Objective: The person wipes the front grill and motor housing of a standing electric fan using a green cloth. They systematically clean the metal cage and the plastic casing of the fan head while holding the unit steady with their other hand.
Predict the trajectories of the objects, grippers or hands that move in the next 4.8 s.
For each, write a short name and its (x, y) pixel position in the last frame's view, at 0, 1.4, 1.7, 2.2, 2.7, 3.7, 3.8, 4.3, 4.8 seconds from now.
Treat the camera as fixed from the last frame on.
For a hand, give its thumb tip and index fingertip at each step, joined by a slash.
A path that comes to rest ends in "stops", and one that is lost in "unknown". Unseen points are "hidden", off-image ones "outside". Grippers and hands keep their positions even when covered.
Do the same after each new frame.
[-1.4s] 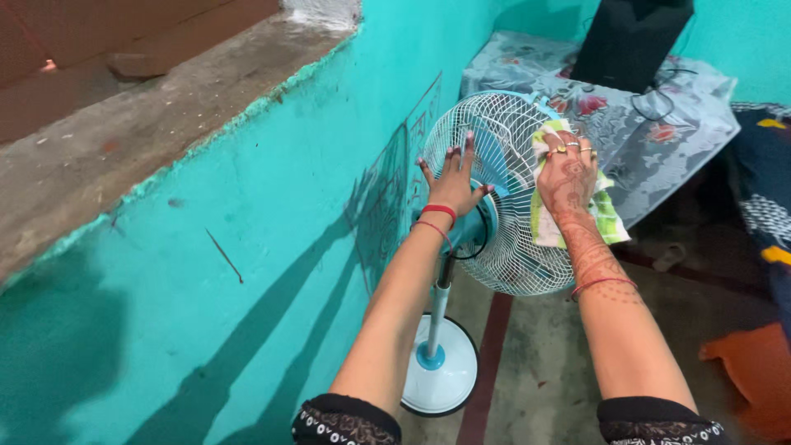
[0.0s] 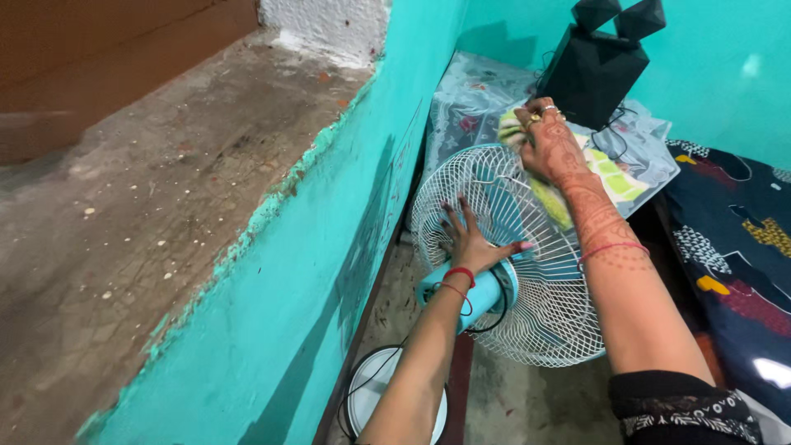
green and white cloth: (571, 171) (570, 184) (541, 185) (545, 176) (539, 181) (449, 226) (430, 230) (404, 204) (437, 169)
blue and white pedestal fan: (507, 260) (497, 262) (495, 265) (494, 261) (497, 263) (498, 282) (498, 282) (503, 260) (505, 252)
left hand: (525, 248)/(456, 194) (527, 254)/(472, 198) (528, 253)/(469, 202) (523, 255)/(472, 202) (523, 254)/(474, 203) (442, 182)/(427, 173) (425, 183)/(414, 172) (402, 184)/(386, 168) (439, 154)/(435, 140)
right hand: (529, 145)/(517, 115) (499, 185)/(495, 179) (498, 157)/(477, 145) (476, 171)/(474, 160) (470, 174)/(465, 167) (445, 196)/(443, 178) (435, 209)/(426, 186) (500, 148)/(519, 140) (490, 158)/(521, 152)

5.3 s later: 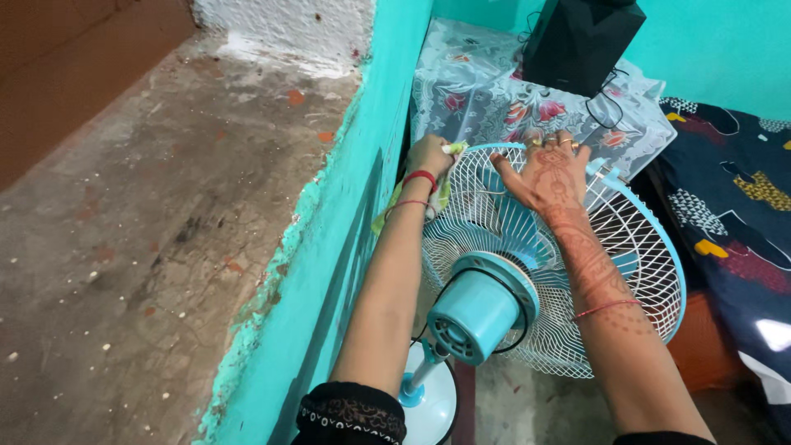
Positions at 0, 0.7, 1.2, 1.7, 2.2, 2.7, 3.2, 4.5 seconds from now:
green and white cloth: (420, 189) (422, 208) (426, 225) (427, 194) (397, 201) (403, 211) (441, 226) (400, 212)
left hand: (457, 154)/(451, 148) (452, 175)/(449, 158) (451, 204)/(455, 177) (426, 166)/(422, 156) (448, 158)/(438, 155) (439, 168)/(436, 165) (439, 200)/(434, 190) (432, 174)/(436, 163)
right hand: (493, 160)/(531, 138) (481, 182)/(481, 150) (485, 181)/(484, 154) (456, 159)/(496, 135) (456, 155)/(489, 148) (461, 158)/(481, 139) (462, 156)/(478, 147) (452, 165)/(460, 154)

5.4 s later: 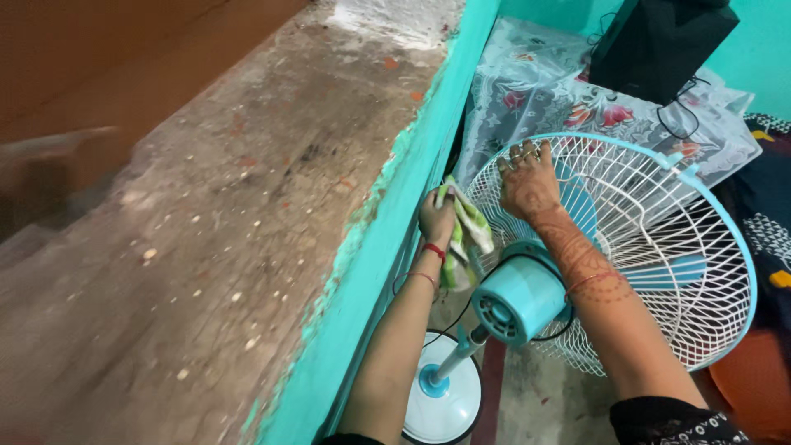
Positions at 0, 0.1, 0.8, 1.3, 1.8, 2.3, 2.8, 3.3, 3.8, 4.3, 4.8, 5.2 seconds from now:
green and white cloth: (461, 231) (458, 229) (489, 203) (495, 200) (499, 206) (507, 226) (472, 228) (481, 234) (491, 248) (596, 227) (595, 240) (587, 242)
blue and white pedestal fan: (575, 257) (574, 262) (583, 266) (582, 266) (583, 270) (585, 275) (589, 271) (589, 276) (580, 277) stops
left hand: (452, 192)/(447, 190) (447, 199)/(445, 195) (523, 268)/(473, 243) (543, 290)/(504, 263) (543, 291)/(509, 264) (555, 299)/(517, 268) (528, 295)/(507, 286) (535, 292)/(508, 279) (531, 294)/(507, 283) (539, 302)/(509, 244) (557, 323)/(521, 237) (554, 322)/(525, 237)
right hand: (502, 185)/(502, 159) (489, 200)/(491, 171) (492, 188)/(478, 166) (470, 191)/(472, 182) (475, 204)/(478, 202) (489, 223)/(478, 220) (463, 218)/(456, 205) (477, 239)/(478, 237) (498, 261)/(484, 245) (572, 248)/(581, 219) (566, 243)/(573, 204) (565, 247)/(567, 210)

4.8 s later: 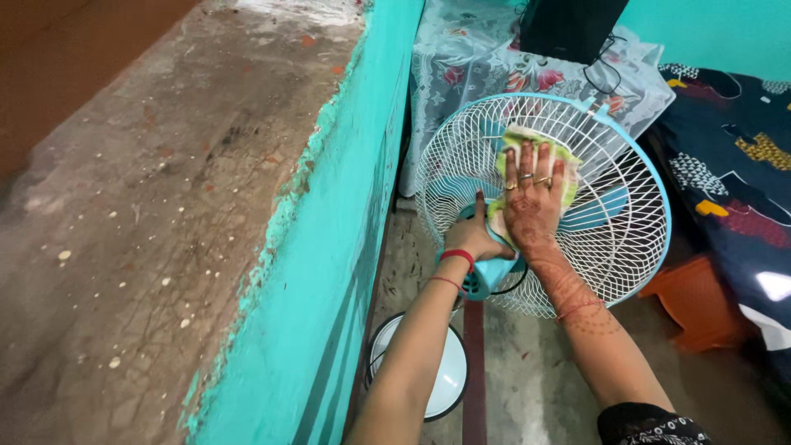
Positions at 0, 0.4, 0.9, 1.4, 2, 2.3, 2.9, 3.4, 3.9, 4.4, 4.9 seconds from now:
green and white cloth: (534, 177) (528, 180) (520, 189) (517, 201) (540, 228) (559, 205) (544, 213) (537, 219) (573, 231) (548, 222) (548, 229)
blue and white pedestal fan: (525, 216) (524, 216) (520, 214) (515, 220) (513, 223) (521, 224) (517, 219) (513, 220) (513, 219) (508, 211) (511, 212)
left hand: (514, 257)/(474, 189) (512, 257)/(477, 187) (512, 257)/(473, 189) (504, 256)/(472, 191) (504, 253)/(473, 186) (513, 265)/(485, 191) (514, 263)/(485, 189) (510, 258)/(483, 192) (502, 248)/(498, 185) stops
right hand: (511, 184)/(511, 148) (510, 188)/(506, 154) (500, 205)/(495, 180) (491, 216)/(491, 193) (520, 233)/(531, 204) (538, 212)/(554, 179) (530, 220)/(529, 190) (512, 226)/(520, 201) (557, 244)/(571, 211) (529, 233)/(535, 203) (510, 242)/(533, 211)

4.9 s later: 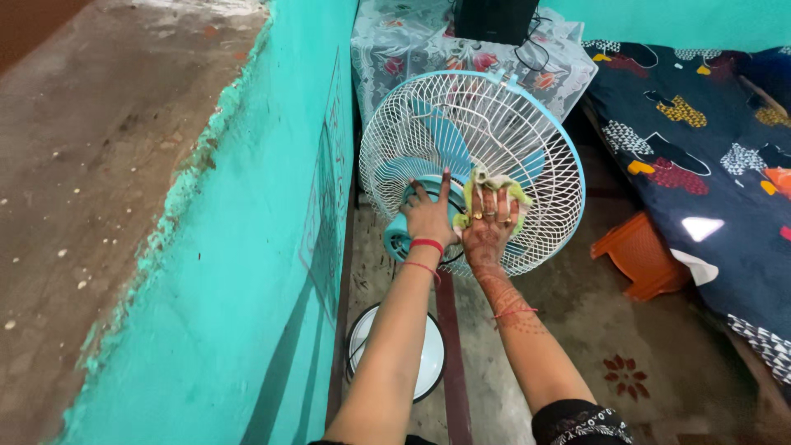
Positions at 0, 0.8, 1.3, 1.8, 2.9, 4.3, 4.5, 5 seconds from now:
green and white cloth: (493, 200) (511, 230) (494, 224) (486, 237) (438, 157) (415, 156) (420, 161) (455, 209)
left hand: (461, 236)/(445, 168) (463, 228)/(421, 170) (454, 231)/(420, 171) (453, 244)/(434, 188) (465, 239)/(416, 192) (464, 236)/(432, 203) (466, 236)/(433, 202) (420, 207)/(426, 192)
right hand: (461, 218)/(476, 186) (489, 234)/(518, 207) (469, 236)/(483, 208) (486, 237)/(477, 213) (426, 184)/(411, 157) (412, 179)/(397, 167) (417, 185)/(406, 176) (423, 194)/(422, 184)

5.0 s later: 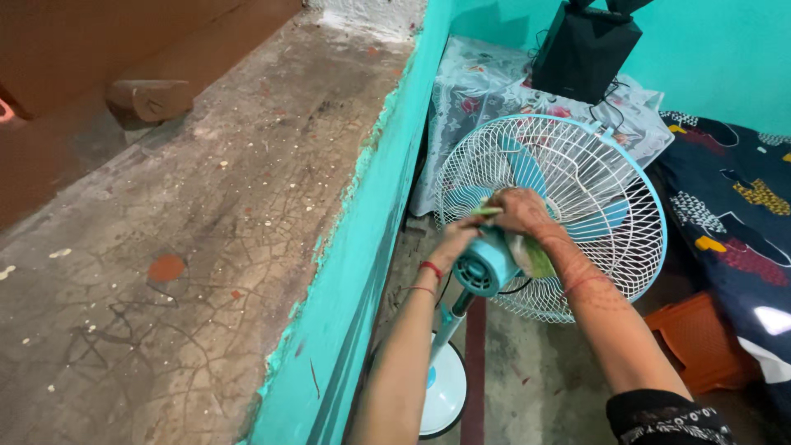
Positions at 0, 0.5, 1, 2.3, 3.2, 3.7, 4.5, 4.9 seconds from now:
green and white cloth: (517, 237) (432, 221) (442, 210) (432, 218) (448, 217) (537, 170) (526, 182) (515, 196)
blue and white pedestal fan: (531, 225) (526, 224) (522, 219) (519, 217) (515, 223) (529, 221) stops
left hand: (484, 230)/(490, 218) (406, 188)/(408, 190) (437, 192)/(430, 181) (423, 213)/(425, 200) (445, 220)/(453, 212) (503, 200)/(510, 177) (509, 242)/(491, 203) (509, 239)/(491, 210)
right hand: (490, 218)/(489, 209) (463, 221)/(457, 206) (457, 235)/(455, 228) (455, 233)/(450, 231) (462, 233)/(461, 214) (517, 187)/(535, 170) (512, 212)/(507, 184) (507, 225)/(503, 201)

